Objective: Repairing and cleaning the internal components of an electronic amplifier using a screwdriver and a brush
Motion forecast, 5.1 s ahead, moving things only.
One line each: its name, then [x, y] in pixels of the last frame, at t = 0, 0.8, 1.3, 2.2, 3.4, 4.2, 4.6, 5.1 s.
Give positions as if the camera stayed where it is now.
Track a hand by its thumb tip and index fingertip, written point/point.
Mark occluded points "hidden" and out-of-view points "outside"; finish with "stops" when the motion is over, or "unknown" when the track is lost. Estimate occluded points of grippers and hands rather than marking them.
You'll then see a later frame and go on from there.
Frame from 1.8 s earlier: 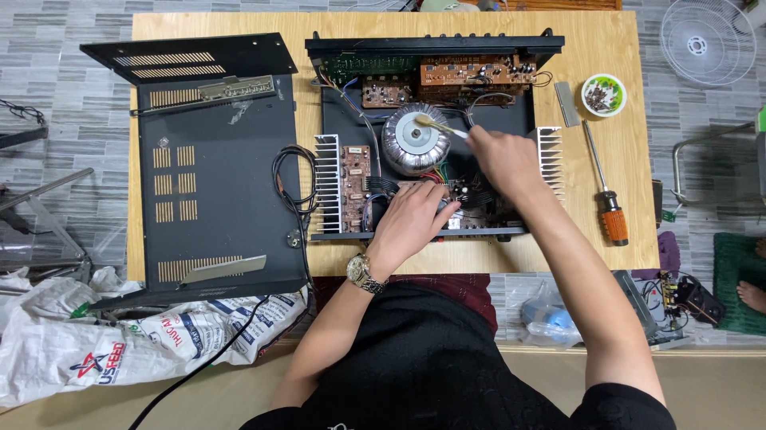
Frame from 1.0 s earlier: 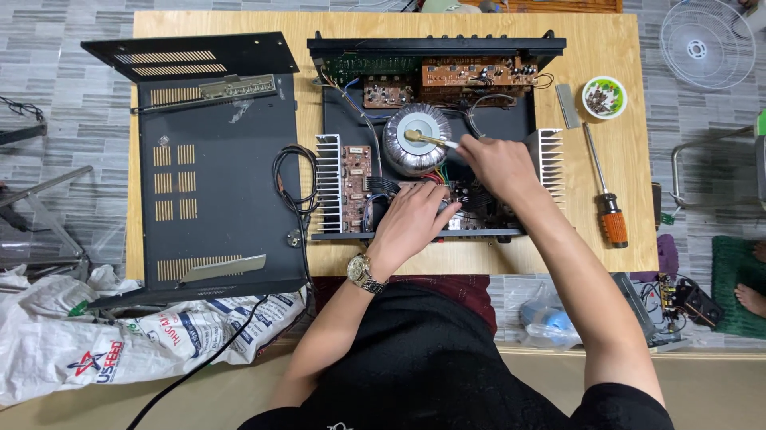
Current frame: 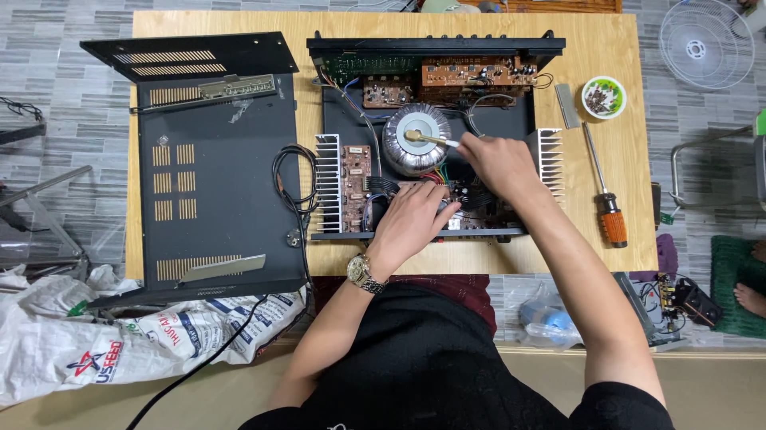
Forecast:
toothbrush with yellowish head: [436, 141] [452, 139] [456, 136] [464, 144] [426, 171] [469, 169] [443, 176] [437, 110]
right hand: [463, 149]/[471, 151] [475, 150]/[484, 154] [478, 149]/[488, 153] [487, 159]/[498, 166] [460, 177]/[458, 177] [506, 178]/[499, 182] [479, 177]/[477, 181] [467, 126]/[461, 124]

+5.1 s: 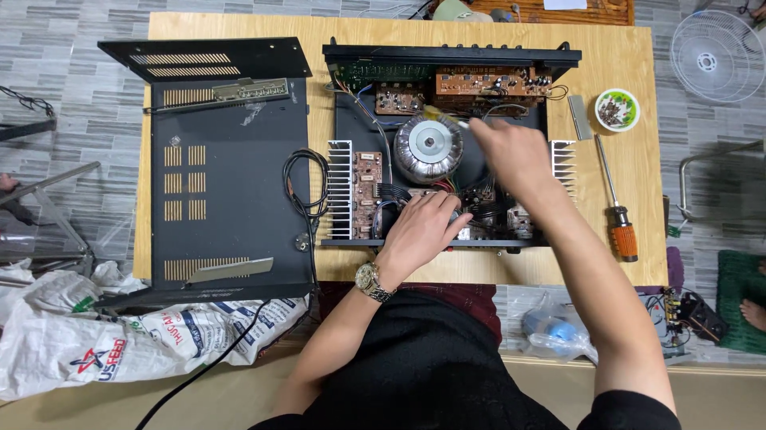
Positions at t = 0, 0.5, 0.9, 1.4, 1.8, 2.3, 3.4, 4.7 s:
toothbrush with yellowish head: [452, 119] [469, 167] [436, 143] [467, 123] [461, 122] [470, 118] [456, 126] [440, 137]
right hand: [482, 137]/[476, 135] [499, 182]/[504, 179] [472, 163]/[462, 147] [493, 157]/[489, 144] [492, 156]/[482, 138] [485, 158]/[482, 151] [483, 159]/[474, 143] [474, 155]/[476, 156]

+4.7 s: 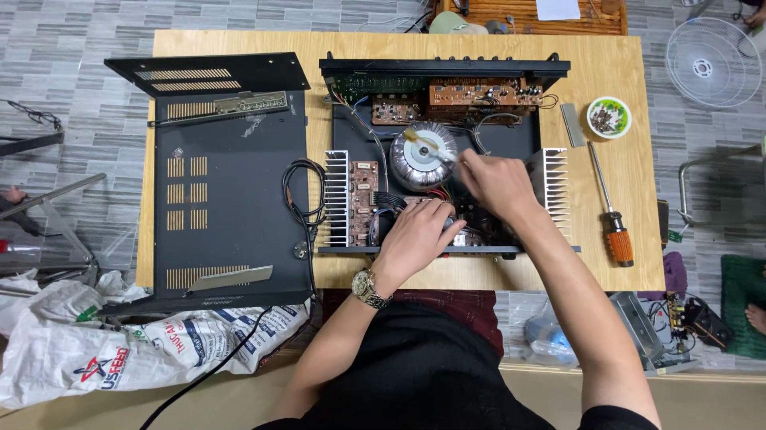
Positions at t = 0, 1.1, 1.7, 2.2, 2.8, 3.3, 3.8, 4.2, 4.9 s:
toothbrush with yellowish head: [432, 147] [451, 139] [453, 134] [449, 117] [448, 123] [451, 126] [454, 122] [439, 123] [443, 123]
right hand: [466, 164]/[467, 165] [474, 164]/[480, 159] [476, 156]/[479, 149] [481, 122]/[479, 119] [470, 113]/[478, 120] [476, 120]/[485, 132] [480, 116]/[487, 110] [468, 118]/[474, 111] [473, 117]/[480, 111]

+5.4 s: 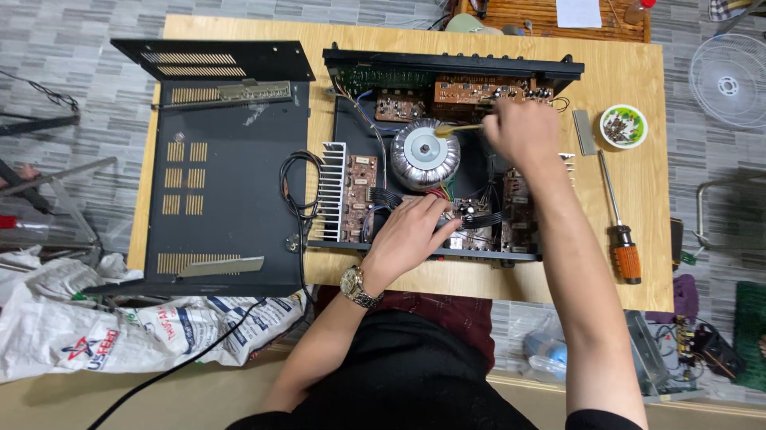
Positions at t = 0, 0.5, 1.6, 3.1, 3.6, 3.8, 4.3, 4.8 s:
toothbrush with yellowish head: [462, 128] [462, 127] [462, 129] [446, 127] [449, 128] [454, 128] [445, 126] [446, 126]
right hand: [492, 118]/[498, 119] [490, 123]/[501, 123] [486, 127]/[494, 123] [475, 127]/[474, 115] [474, 130]/[474, 119] [480, 129]/[480, 122] [469, 129]/[468, 116] [473, 127]/[470, 114]

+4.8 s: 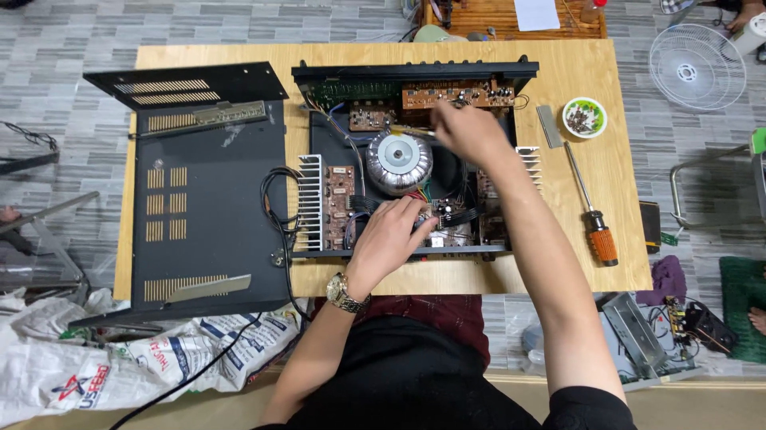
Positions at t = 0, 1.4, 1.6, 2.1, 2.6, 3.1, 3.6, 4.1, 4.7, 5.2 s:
toothbrush with yellowish head: [415, 131] [417, 130] [414, 126] [392, 146] [413, 124] [405, 144] [406, 142] [412, 133] [393, 161] [394, 161]
right hand: [441, 129]/[437, 118] [431, 125]/[449, 139] [426, 129]/[443, 139] [415, 146]/[425, 146] [425, 133]/[432, 125] [419, 131]/[431, 127] [419, 138]/[426, 123] [424, 130]/[441, 120] [405, 148]/[413, 128] [408, 145]/[416, 126]

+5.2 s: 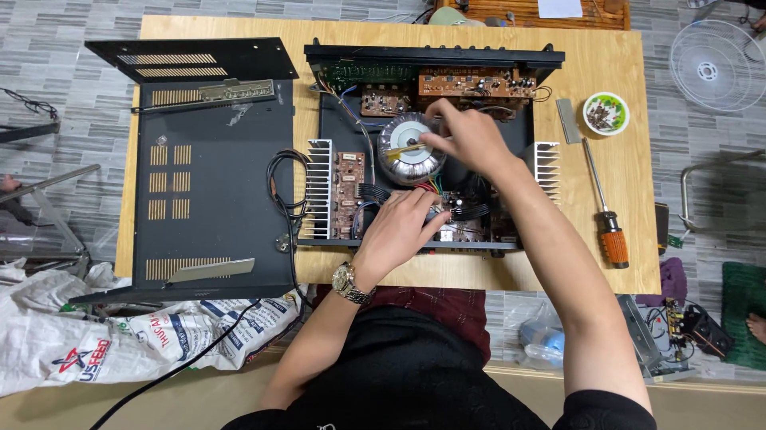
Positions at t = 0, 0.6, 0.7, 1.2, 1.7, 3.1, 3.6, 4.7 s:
toothbrush with yellowish head: [409, 149] [433, 123] [434, 120] [416, 135] [417, 135] [417, 133] stops
right hand: [425, 133]/[435, 113] [446, 116]/[463, 96] [447, 117]/[460, 97] [433, 127]/[444, 105] stops

